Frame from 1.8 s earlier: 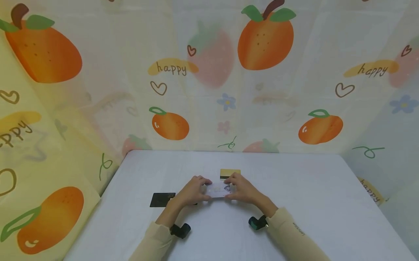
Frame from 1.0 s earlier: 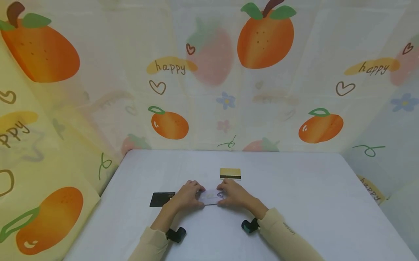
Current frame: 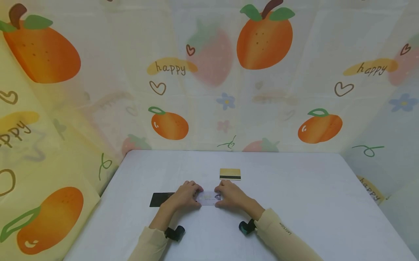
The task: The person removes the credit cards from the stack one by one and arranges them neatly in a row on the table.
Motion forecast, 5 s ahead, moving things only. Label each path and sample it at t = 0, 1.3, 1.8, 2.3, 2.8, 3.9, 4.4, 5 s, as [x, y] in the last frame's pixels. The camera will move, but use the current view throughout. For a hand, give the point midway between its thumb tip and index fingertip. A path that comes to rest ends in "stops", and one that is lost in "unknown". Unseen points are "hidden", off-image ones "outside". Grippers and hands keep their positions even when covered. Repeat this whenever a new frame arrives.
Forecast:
left hand: [199, 198] [199, 198] [201, 191] [210, 176] [219, 174] stops
right hand: [211, 198] [210, 198] [217, 188] [231, 174] stops

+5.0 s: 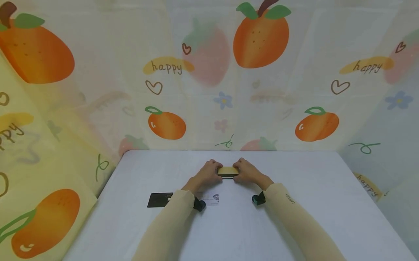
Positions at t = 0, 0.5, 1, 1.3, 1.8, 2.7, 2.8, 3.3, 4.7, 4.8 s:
gold card with black stripe: [228, 171] [227, 170] [227, 172] [227, 175] [228, 180] [229, 189] [229, 189] [230, 192] [230, 196] [230, 196]
left hand: [218, 172] [217, 171] [217, 173] [217, 176] [218, 181] [219, 190] [219, 190] [220, 193] [219, 197] [219, 197]
right hand: [229, 173] [228, 171] [228, 174] [229, 176] [230, 181] [231, 190] [231, 191] [232, 193] [232, 197] [232, 197]

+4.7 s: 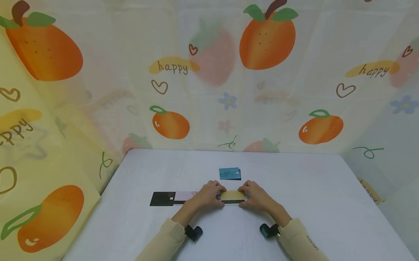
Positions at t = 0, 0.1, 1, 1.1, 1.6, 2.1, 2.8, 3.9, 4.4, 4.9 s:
left hand: [222, 197] [222, 198] [221, 197] [221, 198] [221, 197] [217, 186] [219, 175] stops
right hand: [234, 197] [234, 198] [234, 198] [234, 198] [234, 198] [236, 189] [236, 176] [232, 174] stops

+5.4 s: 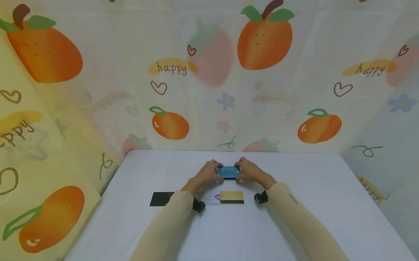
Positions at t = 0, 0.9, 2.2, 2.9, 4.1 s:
light blue card: [229, 172] [230, 172] [236, 176] [239, 180] [246, 191]
left hand: [220, 172] [221, 173] [225, 176] [228, 179] [236, 192]
right hand: [231, 172] [232, 172] [238, 176] [240, 179] [248, 191]

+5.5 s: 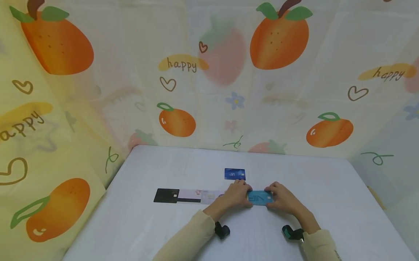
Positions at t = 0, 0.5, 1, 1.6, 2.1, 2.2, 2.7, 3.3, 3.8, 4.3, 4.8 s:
left hand: [248, 197] [248, 199] [248, 199] [247, 198] [244, 192] [242, 189] [230, 177] [224, 174] stops
right hand: [260, 198] [260, 201] [259, 201] [259, 201] [257, 190] [255, 187] [245, 179] [238, 175] stops

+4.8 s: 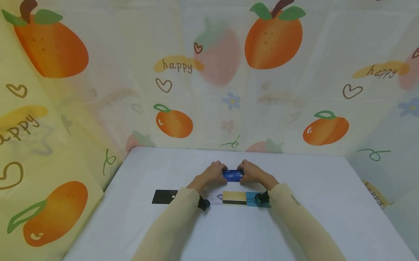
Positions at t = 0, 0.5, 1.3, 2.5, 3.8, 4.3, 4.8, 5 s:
dark blue card: [233, 175] [233, 175] [233, 175] [243, 179] [263, 191] [272, 193] [278, 195] [280, 196]
left hand: [223, 176] [223, 175] [224, 176] [232, 179] [252, 192] [261, 194] [266, 195] [268, 196]
right hand: [234, 176] [234, 175] [234, 175] [243, 180] [263, 193] [273, 194] [278, 196] [280, 197]

